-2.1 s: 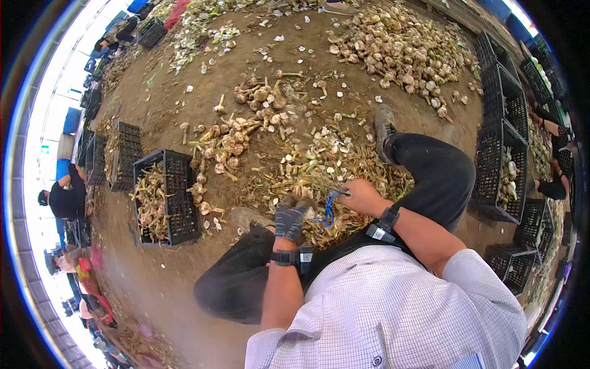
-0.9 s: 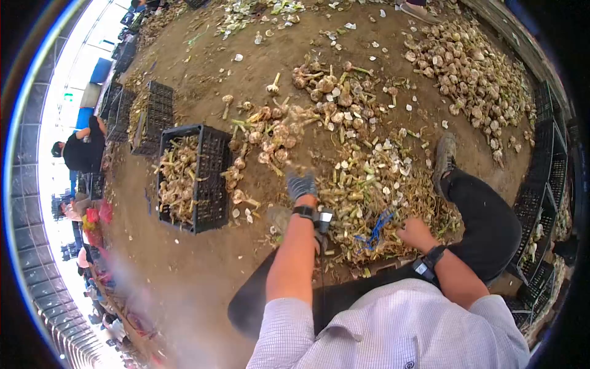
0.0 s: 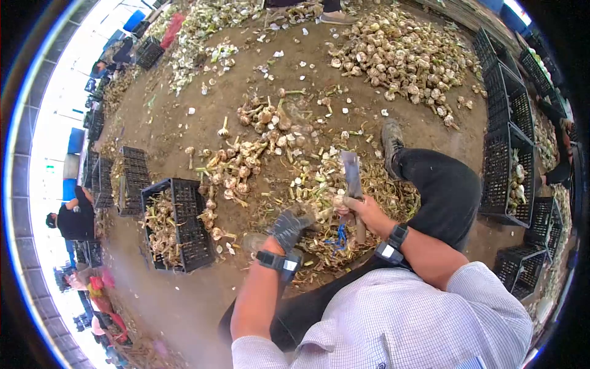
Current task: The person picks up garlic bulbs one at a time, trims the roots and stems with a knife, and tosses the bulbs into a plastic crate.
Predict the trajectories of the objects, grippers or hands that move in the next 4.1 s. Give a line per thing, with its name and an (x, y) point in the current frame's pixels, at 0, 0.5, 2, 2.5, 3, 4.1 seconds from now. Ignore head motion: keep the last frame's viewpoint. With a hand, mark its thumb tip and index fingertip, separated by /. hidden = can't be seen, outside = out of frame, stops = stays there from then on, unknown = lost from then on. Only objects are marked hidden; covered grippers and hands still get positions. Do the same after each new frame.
broad-bladed knife: (353, 187) (358, 231) (351, 211) (348, 234) (349, 223) (436, 126)
garlic bulb: (303, 214) (338, 230) (321, 233) (335, 232) (330, 246) (401, 59)
left hand: (314, 218)/(315, 211) (354, 239)/(349, 224) (341, 243)/(330, 228) (346, 248)/(341, 229) (329, 238)/(336, 231) (294, 197)/(283, 196)
right hand: (347, 198)/(340, 202) (347, 240)/(349, 229) (352, 226)/(354, 224) (340, 246)/(342, 228) (353, 232)/(356, 224) (407, 137)/(406, 141)

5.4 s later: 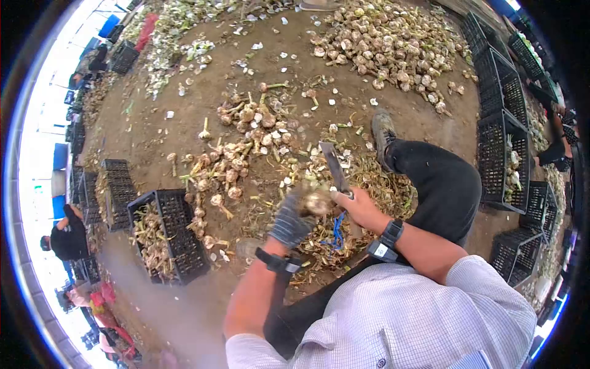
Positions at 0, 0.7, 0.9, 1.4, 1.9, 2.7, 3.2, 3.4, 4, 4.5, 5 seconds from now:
broad-bladed knife: (336, 175) (337, 255) (337, 261) (331, 259) (342, 220) (332, 262) (345, 228) (335, 216) (428, 123) (354, 159) (333, 179)
garlic bulb: (316, 202) (318, 236) (319, 242) (317, 247) (311, 264) (316, 246) (315, 278) (320, 256) (388, 75) hidden hidden
garlic bulb: hidden hidden hidden hidden hidden hidden hidden hidden hidden (220, 199) (276, 197)
left hand: (313, 209)/(305, 188) (337, 253)/(330, 239) (339, 256)/(331, 242) (332, 263)/(329, 254) (332, 274)/(323, 261) (324, 245)/(334, 237) (309, 255)/(324, 245) (319, 246)/(325, 239) (295, 204)/(277, 200) (239, 193)/(224, 193) (280, 198)/(280, 202)
right hand: (334, 197)/(335, 196) (355, 257)/(357, 246) (356, 259)/(358, 248) (346, 257)/(346, 247) (350, 229)/(357, 225) (346, 258)/(346, 245) (355, 234)/(360, 226) (344, 233)/(353, 225) (409, 125)/(405, 128) (343, 180)/(349, 173) (333, 202)/(337, 193)

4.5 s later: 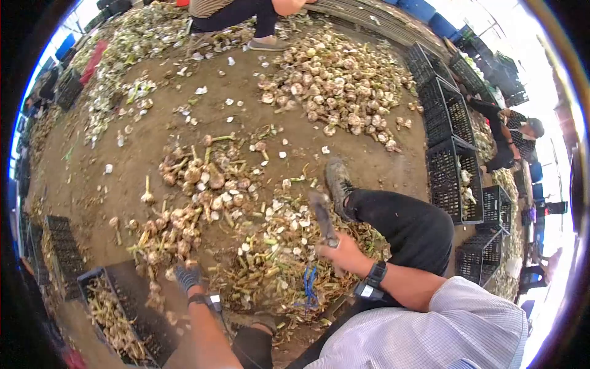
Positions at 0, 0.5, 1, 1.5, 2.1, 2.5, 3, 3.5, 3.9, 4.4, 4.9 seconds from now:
broad-bladed knife: (325, 224) (306, 249) (334, 260) (345, 327) (332, 324) (316, 318) (328, 289) (326, 333) (330, 307) (314, 285) (400, 185)
garlic bulb: (175, 272) (239, 269) (320, 300) (317, 311) (314, 315) (314, 318) (315, 316) (307, 309) (316, 333) (310, 323) (373, 124)
left hand: (195, 264)/(178, 264) (244, 270)/(244, 272) (334, 308)/(311, 291) (335, 320)/(323, 307) (336, 323)/(325, 313) (333, 327)/(329, 321) (334, 321)/(314, 308) (324, 318)/(319, 307) (308, 322)/(316, 311) (318, 319)/(308, 306) (248, 276)/(234, 276)
right hand: (318, 249)/(320, 239) (312, 274)/(311, 262) (332, 285)/(326, 284) (360, 323)/(361, 313) (350, 316)/(352, 306) (340, 308)/(339, 298) (336, 310)/(330, 302) (337, 329)/(337, 316) (337, 314)/(333, 304) (327, 303)/(326, 290) (380, 192)/(378, 193)

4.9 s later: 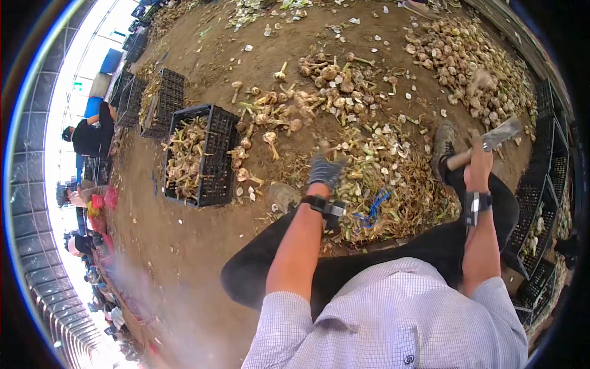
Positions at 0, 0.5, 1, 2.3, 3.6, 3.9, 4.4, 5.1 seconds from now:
broad-bladed knife: (489, 141) (413, 147) (402, 154) (420, 177) (388, 192) (404, 178) (375, 209) (395, 190)
garlic bulb: hidden (238, 154) (246, 156) (393, 197) (361, 198) (376, 199) (358, 202) (348, 193)
left hand: (339, 157)/(326, 155) (241, 164)/(224, 162) (251, 158)/(242, 157) (400, 219)/(396, 194) (375, 217)/(369, 201) (383, 216)/(379, 195) (379, 221)/(381, 208) (347, 176)/(357, 179)
right hand: (472, 136)/(470, 138) (400, 162)/(404, 162) (390, 169)/(394, 168) (413, 209)/(413, 200) (397, 205)/(402, 201) (398, 201)/(394, 197) (388, 218)/(394, 207) (399, 200)/(407, 201)

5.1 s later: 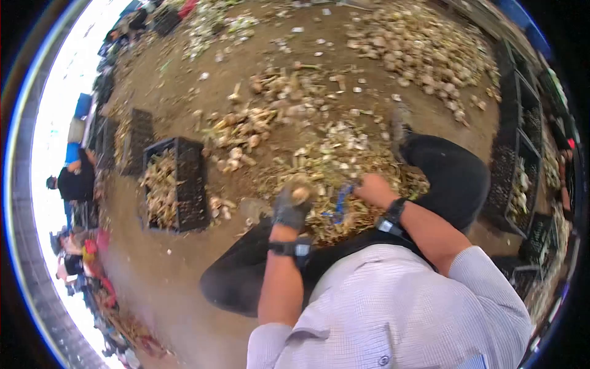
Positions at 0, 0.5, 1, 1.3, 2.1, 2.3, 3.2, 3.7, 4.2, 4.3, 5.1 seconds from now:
broad-bladed knife: (350, 181) (355, 184) (340, 195) (336, 191) (368, 143) (364, 145) (341, 199) (327, 202) (357, 162) (359, 162) (351, 181)
garlic bulb: (216, 203) (216, 203) hidden hidden (351, 174) (363, 177) (349, 186) (332, 194) (353, 197) (357, 198) (339, 188)
left hand: (293, 177)/(305, 178) (264, 161)/(270, 165) (239, 203)/(233, 205) (238, 206)/(233, 206) (339, 203)/(337, 183) (359, 194)/(354, 175) (347, 206)/(342, 189) (331, 212)/(328, 201) (350, 209)/(336, 183) (355, 211)/(339, 183) (340, 195)/(336, 188)
right hand: (356, 190)/(365, 189) (357, 194)/(365, 194) (341, 201)/(350, 200) (338, 197)/(349, 198) (356, 162)/(353, 162) (355, 173)/(351, 163) (361, 206)/(366, 194) (351, 206)/(354, 198) (353, 188)/(348, 187) (353, 189)/(347, 184) (365, 195)/(370, 190)

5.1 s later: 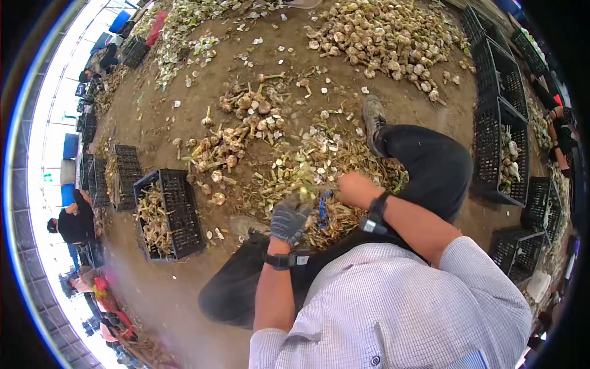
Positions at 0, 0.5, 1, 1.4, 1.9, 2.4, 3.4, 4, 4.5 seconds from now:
broad-bladed knife: (323, 187) (337, 169) (330, 182) (320, 159) (329, 144) (314, 199) (323, 167) (300, 210) (319, 198)
garlic bulb: (301, 202) (333, 44) hidden hidden hidden hidden hidden hidden hidden
garlic bulb: (218, 198) (218, 198) (218, 198) (265, 171) (321, 179) (305, 184) (299, 196) (298, 202) (292, 226)
left hand: (311, 205)/(307, 198) (292, 119)/(276, 117) (218, 199)/(215, 204) (258, 184)/(258, 181) (326, 192)/(315, 171) (321, 201)/(311, 185) (314, 205)/(304, 188) (320, 219)/(316, 203) (297, 217)/(300, 206)
right hand: (339, 199)/(343, 193) (345, 180)/(355, 182) (328, 189)/(339, 189) (317, 172)/(326, 179) (322, 169)/(326, 171) (331, 204)/(335, 194) (324, 188)/(327, 190) (310, 215)/(313, 202) (330, 205)/(333, 197)

